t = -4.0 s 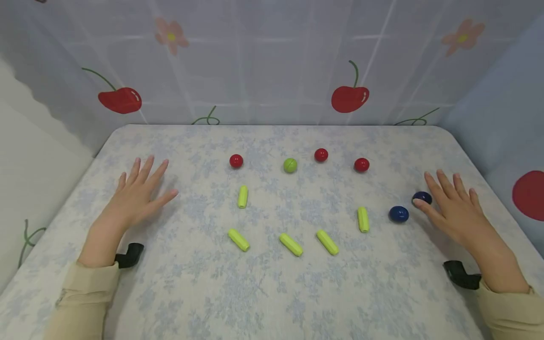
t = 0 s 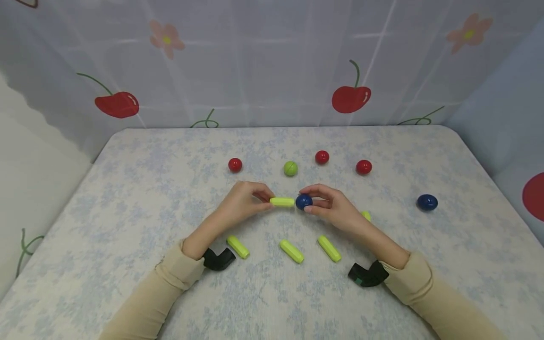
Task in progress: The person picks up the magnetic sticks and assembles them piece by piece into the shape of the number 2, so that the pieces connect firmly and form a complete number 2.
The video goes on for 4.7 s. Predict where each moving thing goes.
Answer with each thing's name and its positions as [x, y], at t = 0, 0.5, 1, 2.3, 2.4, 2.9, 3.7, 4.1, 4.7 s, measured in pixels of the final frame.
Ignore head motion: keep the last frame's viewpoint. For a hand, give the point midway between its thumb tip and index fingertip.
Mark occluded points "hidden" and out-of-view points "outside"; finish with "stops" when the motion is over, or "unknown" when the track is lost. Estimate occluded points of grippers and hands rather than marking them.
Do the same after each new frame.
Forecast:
red magnetic ball: [235, 165] [235, 165] [235, 165] [241, 182] [248, 194] [262, 203] stops
left hand: [276, 204] [279, 206] [273, 191] [247, 184] [254, 194] [266, 203] stops
right hand: [305, 201] [305, 202] [305, 203] [306, 202] [305, 202] [305, 201] [305, 201] [306, 201] [324, 234]

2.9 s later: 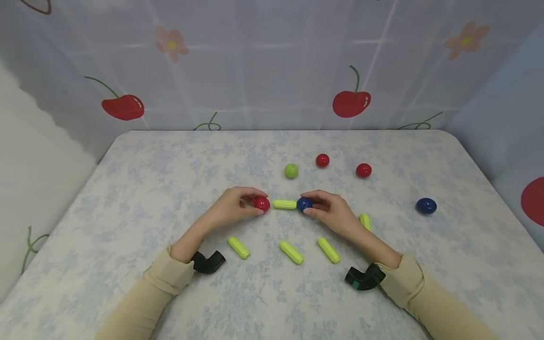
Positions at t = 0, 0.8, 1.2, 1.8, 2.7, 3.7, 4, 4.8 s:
lime green magnetic stick: [328, 250] [328, 250] [328, 250] [328, 250] [309, 223] stops
left hand: [267, 205] [270, 205] [271, 206] [271, 206] [270, 205] [270, 205] [270, 205] [280, 170]
right hand: [305, 203] [305, 203] [305, 203] [323, 235] [310, 219] stops

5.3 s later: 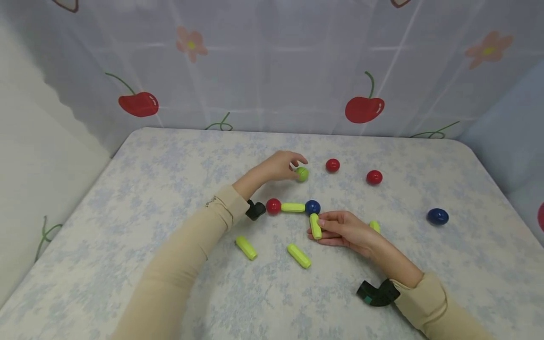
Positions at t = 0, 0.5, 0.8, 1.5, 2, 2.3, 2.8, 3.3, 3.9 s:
lime green magnetic stick: [298, 256] [298, 256] [298, 256] [298, 256] [298, 256] [298, 256] [298, 256] [297, 259] [293, 245]
green magnetic ball: [302, 175] [302, 174] [302, 173] [301, 224] [311, 246] [313, 246] stops
left hand: [306, 171] [306, 174] [307, 173] [303, 226] [314, 248] [317, 249] [318, 247] [299, 260] [295, 247]

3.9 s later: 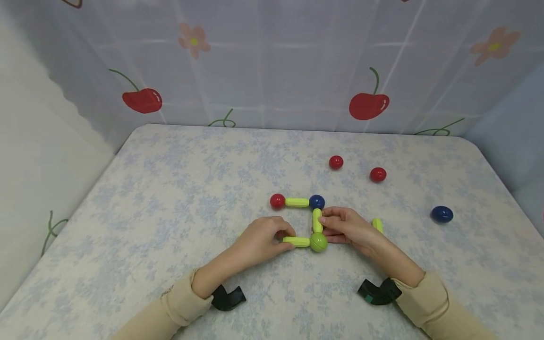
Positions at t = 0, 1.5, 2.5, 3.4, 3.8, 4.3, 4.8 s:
red magnetic ball: [336, 162] [336, 162] [338, 162] [310, 167] [281, 209] [271, 233] [275, 238]
left hand: [297, 244] [297, 214] [341, 165] [319, 169] [287, 212] [277, 235] [279, 238]
right hand: [321, 217] [314, 242] stops

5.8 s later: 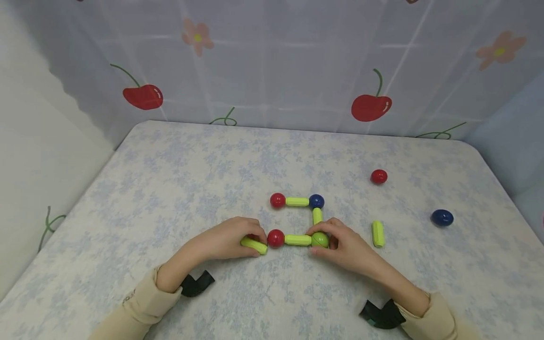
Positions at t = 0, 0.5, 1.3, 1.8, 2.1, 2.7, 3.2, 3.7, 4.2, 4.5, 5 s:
lime green magnetic stick: [254, 246] [258, 248] [270, 258] [273, 259] stops
left hand: [265, 253] [267, 250] [278, 242] stops
right hand: [311, 243] [309, 241] [310, 241] [310, 240] [311, 239] [314, 237] [314, 237] [326, 222] [386, 169] [379, 174] [375, 179]

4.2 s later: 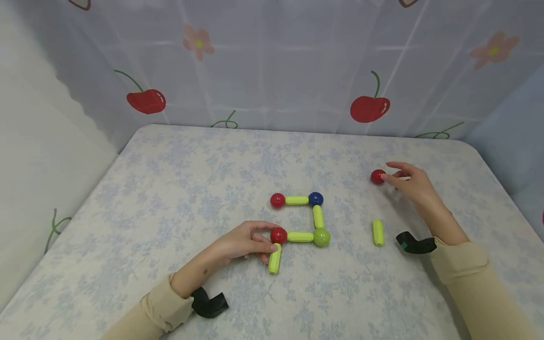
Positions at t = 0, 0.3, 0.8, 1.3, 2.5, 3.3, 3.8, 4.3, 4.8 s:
lime green magnetic stick: [297, 200] [297, 200] [297, 200] [297, 200] [297, 200] [297, 200] [297, 200] [297, 200] [287, 185]
lime green magnetic stick: [319, 217] [319, 217] [319, 217] [319, 217] [319, 217] [319, 217] [319, 217] [319, 217] [309, 196]
lime green magnetic stick: [300, 237] [300, 237] [300, 237] [300, 237] [300, 237] [300, 237] [300, 237] [300, 237] [296, 217]
lime green magnetic stick: [275, 259] [275, 259] [275, 258] [275, 258] [277, 256] [278, 255] [279, 256] [279, 254] [278, 240]
blue magnetic ball: [316, 199] [316, 199] [316, 199] [316, 199] [316, 199] [316, 199] [316, 199] [316, 199] [304, 181]
red magnetic ball: [278, 200] [278, 200] [278, 200] [278, 200] [278, 200] [278, 200] [278, 200] [278, 200] [269, 188]
green magnetic ball: [321, 237] [321, 237] [321, 237] [321, 237] [321, 237] [321, 237] [321, 237] [321, 237] [315, 214]
red magnetic ball: [279, 236] [279, 236] [279, 236] [279, 236] [279, 236] [279, 236] [279, 236] [279, 236] [276, 219]
red magnetic ball: [378, 177] [379, 176] [376, 181] [327, 230] [279, 281] [277, 279] [279, 279] [280, 278] [279, 262]
left hand: [282, 239] [282, 239] [282, 240] [282, 239] [281, 237] [281, 236] [280, 266] [284, 269] [282, 255]
right hand: [385, 169] [378, 174] [375, 178] [326, 230] [277, 283] [277, 281] [281, 276] [296, 267] [380, 210]

